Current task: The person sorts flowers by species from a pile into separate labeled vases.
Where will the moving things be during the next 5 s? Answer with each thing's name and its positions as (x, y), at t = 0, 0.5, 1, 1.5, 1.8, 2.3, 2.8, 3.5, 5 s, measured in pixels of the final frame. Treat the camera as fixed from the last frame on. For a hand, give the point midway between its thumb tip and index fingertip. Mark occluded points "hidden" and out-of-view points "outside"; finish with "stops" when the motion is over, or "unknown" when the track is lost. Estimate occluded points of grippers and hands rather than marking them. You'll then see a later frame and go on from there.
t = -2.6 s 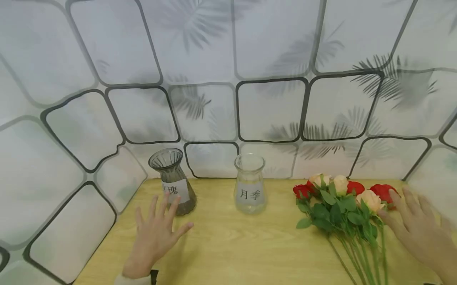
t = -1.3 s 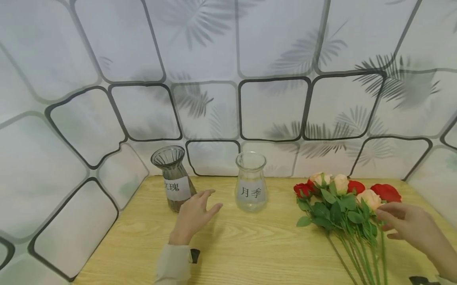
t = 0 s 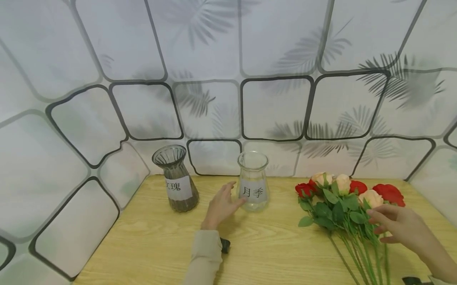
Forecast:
small peach rose with dark leaves: (337, 214) (337, 214) (337, 214) (337, 214) (337, 214) (337, 215) (339, 212) (358, 201) (366, 195)
right hand: (366, 210) (362, 213) (357, 221) (351, 227) (347, 231) (346, 235) (343, 225) (355, 210) (357, 200)

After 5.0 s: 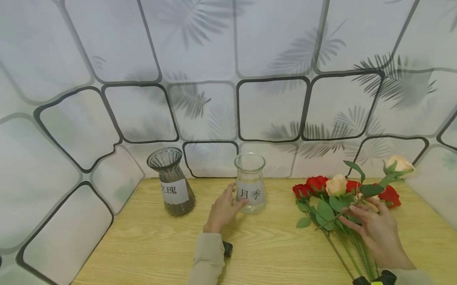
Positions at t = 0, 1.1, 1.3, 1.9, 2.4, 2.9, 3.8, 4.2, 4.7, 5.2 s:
small peach rose with dark leaves: (363, 195) (345, 183) (343, 181) (335, 170) (329, 163) (327, 156) (299, 139) (278, 140) (272, 152) (265, 160)
right hand: (355, 200) (332, 185) (331, 182) (321, 171) (313, 162) (308, 156) (279, 151) (271, 152) (266, 159) (273, 170)

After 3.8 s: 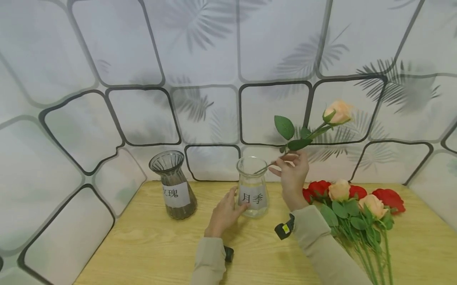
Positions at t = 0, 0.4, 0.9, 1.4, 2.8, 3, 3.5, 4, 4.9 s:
small peach rose with dark leaves: (301, 142) (280, 144) (275, 155) (268, 163) stops
right hand: (281, 155) (273, 155) (268, 163) (275, 173) (307, 188) (312, 190) (329, 196) (343, 204) (354, 220)

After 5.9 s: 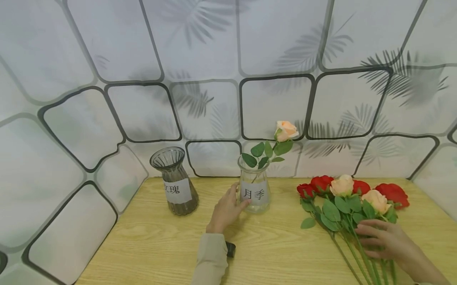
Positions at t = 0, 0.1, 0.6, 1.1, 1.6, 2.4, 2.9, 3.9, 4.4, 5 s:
large peach rose with light green stem: (347, 221) (347, 221) (345, 222) (346, 223) (350, 223) (348, 218) (349, 210) (352, 195) (348, 185) (343, 177)
right hand: (354, 226) (354, 227) (347, 227) (345, 229) (353, 219) (358, 208) (353, 200) (355, 190) (348, 184) (344, 179)

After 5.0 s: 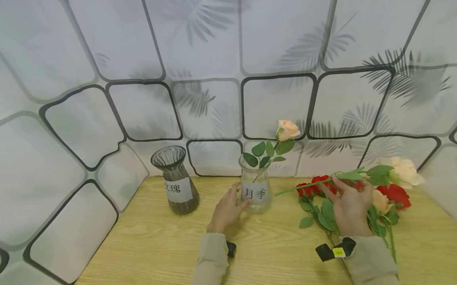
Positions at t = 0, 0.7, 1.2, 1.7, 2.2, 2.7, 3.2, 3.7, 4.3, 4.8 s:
large peach rose with light green stem: (345, 177) (342, 167) (339, 160) (334, 158) (326, 154) (315, 149) (299, 142) (287, 143) (280, 148) (280, 148)
right hand: (346, 179) (339, 166) (337, 160) (337, 159) (330, 158) (307, 150) (288, 145) (277, 148) (270, 155) (273, 153)

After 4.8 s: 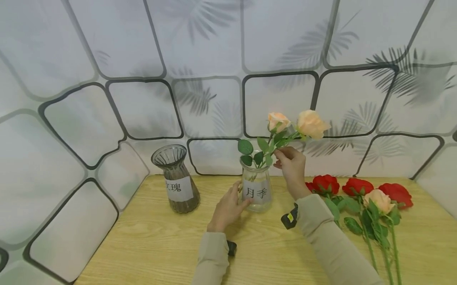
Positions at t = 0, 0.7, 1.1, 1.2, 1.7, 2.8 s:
right hand: (274, 152) (282, 161) (291, 169) (293, 171) (311, 179) (369, 196)

